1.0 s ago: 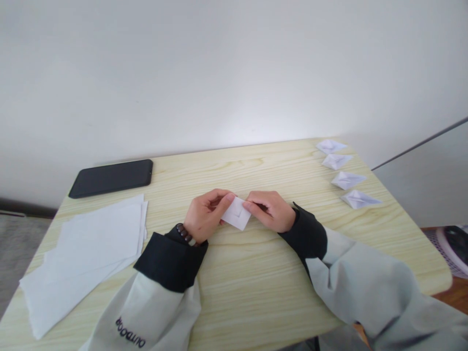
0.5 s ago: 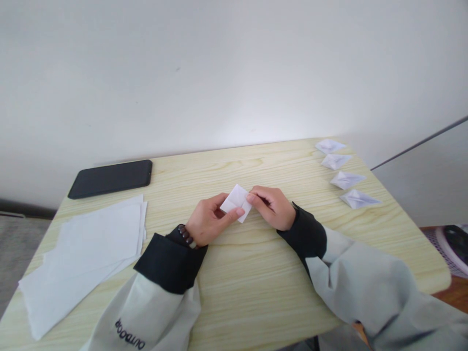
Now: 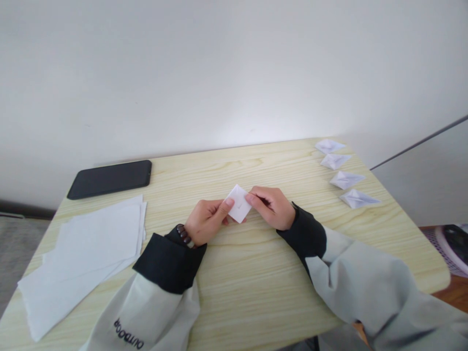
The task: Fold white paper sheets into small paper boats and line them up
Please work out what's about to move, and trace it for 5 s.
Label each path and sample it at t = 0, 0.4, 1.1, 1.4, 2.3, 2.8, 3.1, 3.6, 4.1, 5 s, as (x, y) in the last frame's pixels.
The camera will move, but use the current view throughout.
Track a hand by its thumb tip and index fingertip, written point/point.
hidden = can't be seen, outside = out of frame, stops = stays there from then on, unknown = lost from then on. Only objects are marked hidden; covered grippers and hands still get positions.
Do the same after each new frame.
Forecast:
left hand: (237, 201)/(242, 218) (243, 211)/(239, 214) (242, 213)/(239, 190) (235, 207)/(242, 204) (241, 214)/(246, 217) (222, 198)/(236, 193) (234, 199)/(236, 196) (231, 206)/(233, 190) (227, 216)/(238, 208) (227, 211)/(232, 206)
right hand: (246, 198)/(255, 209) (248, 195)/(252, 206) (250, 190)/(258, 204) (249, 189)/(261, 206) (246, 192)/(256, 207) (250, 189)/(259, 204) (242, 204)/(247, 212) (246, 194)/(255, 208) (245, 202)/(245, 204) (248, 204)/(245, 207)

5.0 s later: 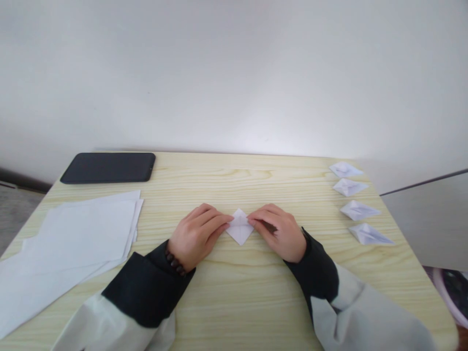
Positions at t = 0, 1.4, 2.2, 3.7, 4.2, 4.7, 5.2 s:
left hand: (228, 225)/(234, 220) (230, 223)/(239, 216) (232, 225)/(240, 220) (229, 224)/(245, 223) stops
right hand: (252, 221)/(247, 223) (251, 217)/(244, 211) (252, 217)/(241, 212) (262, 220)/(260, 221) (250, 221)/(251, 217) (261, 219)/(252, 213) (248, 221)/(248, 215)

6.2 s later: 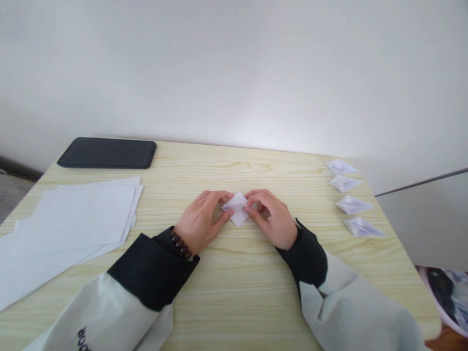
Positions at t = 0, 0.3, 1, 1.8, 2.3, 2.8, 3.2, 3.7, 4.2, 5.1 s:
small folded white paper: (238, 208) (238, 209) (238, 219) (235, 224) (234, 230) (238, 211) (238, 219) (237, 205) (243, 206) (243, 206)
left hand: (232, 211)/(233, 199) (235, 214)/(234, 206) (236, 216)/(234, 224) (238, 220)/(238, 218) (235, 214)/(230, 227) (235, 208)/(235, 214) (237, 214)/(230, 224) (234, 216)/(232, 204) (235, 211)/(233, 205) (234, 212)/(232, 212)
right hand: (246, 209)/(246, 208) (246, 211)/(248, 210) (245, 214)/(246, 220) (243, 217)/(244, 224) (241, 219)/(241, 227) (249, 208)/(247, 208) (249, 211)/(246, 205) (250, 212)/(256, 210) (244, 221)/(246, 209) (241, 224)/(241, 209)

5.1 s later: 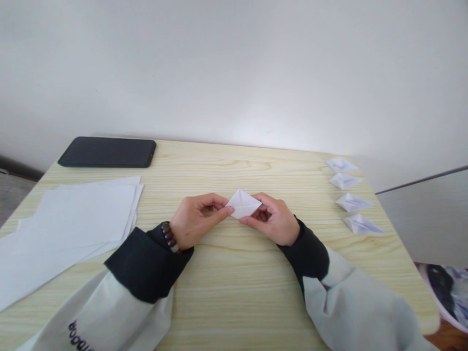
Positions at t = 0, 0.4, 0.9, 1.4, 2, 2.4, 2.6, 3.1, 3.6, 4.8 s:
right hand: (241, 221)/(241, 207) (243, 218)/(241, 205) (254, 206)/(245, 207) (249, 213)/(241, 206) (249, 208)/(244, 207) (248, 210)/(246, 210) (247, 207)/(247, 209) stops

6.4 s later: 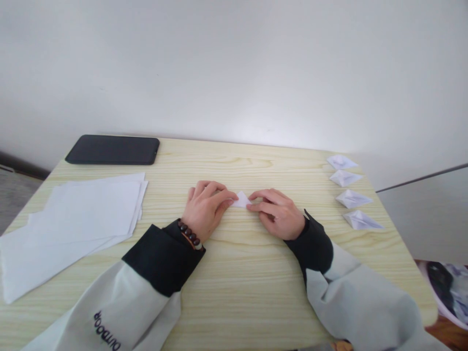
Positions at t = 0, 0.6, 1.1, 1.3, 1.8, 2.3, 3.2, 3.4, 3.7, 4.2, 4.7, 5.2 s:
small folded white paper: (241, 200) (245, 199) (245, 204) (244, 202) (242, 198) (236, 200) (237, 196) (236, 193) (232, 194) (239, 195) stops
left hand: (232, 200)/(236, 199) (241, 206)/(245, 199) (239, 204)/(243, 206) (240, 205)/(242, 200) (235, 198)/(237, 197) (241, 204)/(237, 203) (241, 195)/(240, 200) (237, 190)/(238, 189) (232, 183)/(233, 188) (243, 197)/(242, 188) (239, 195)/(237, 182) (240, 197)/(236, 190)
right hand: (261, 209)/(248, 212) (252, 204)/(247, 202) (249, 209)/(247, 208) (252, 206)/(248, 204) (253, 200)/(250, 199) (251, 204)/(249, 206) (245, 208)/(250, 218) (243, 205)/(253, 215) (241, 205)/(250, 219) (237, 215)/(248, 223) (245, 212)/(255, 224) (246, 208)/(255, 222)

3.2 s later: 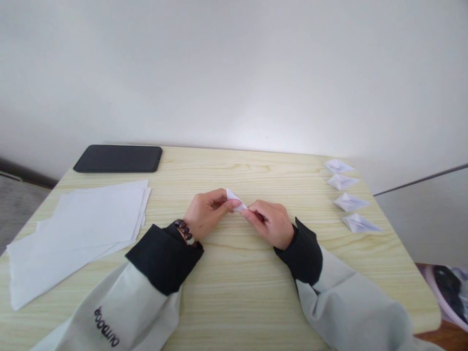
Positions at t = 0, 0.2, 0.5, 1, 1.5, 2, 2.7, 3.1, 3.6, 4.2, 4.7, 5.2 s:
left hand: (240, 200)/(239, 205) (236, 195)/(237, 194) (232, 189)/(233, 193) (242, 202)/(242, 193) (238, 200)/(236, 188) (239, 202)/(236, 195) (244, 207)/(242, 192) (245, 208)/(243, 193) (243, 208)/(241, 190) (240, 210)/(241, 191) (234, 205)/(238, 191) (238, 203)/(237, 189)
right hand: (244, 213)/(250, 222) (243, 210)/(253, 220) (240, 209)/(249, 223) (237, 219)/(248, 227) (244, 216)/(254, 228) (246, 212)/(255, 227) (244, 214)/(250, 225) (244, 214)/(250, 225) (249, 210)/(244, 199) (245, 207)/(242, 203) (248, 205)/(242, 200) (252, 205)/(243, 204)

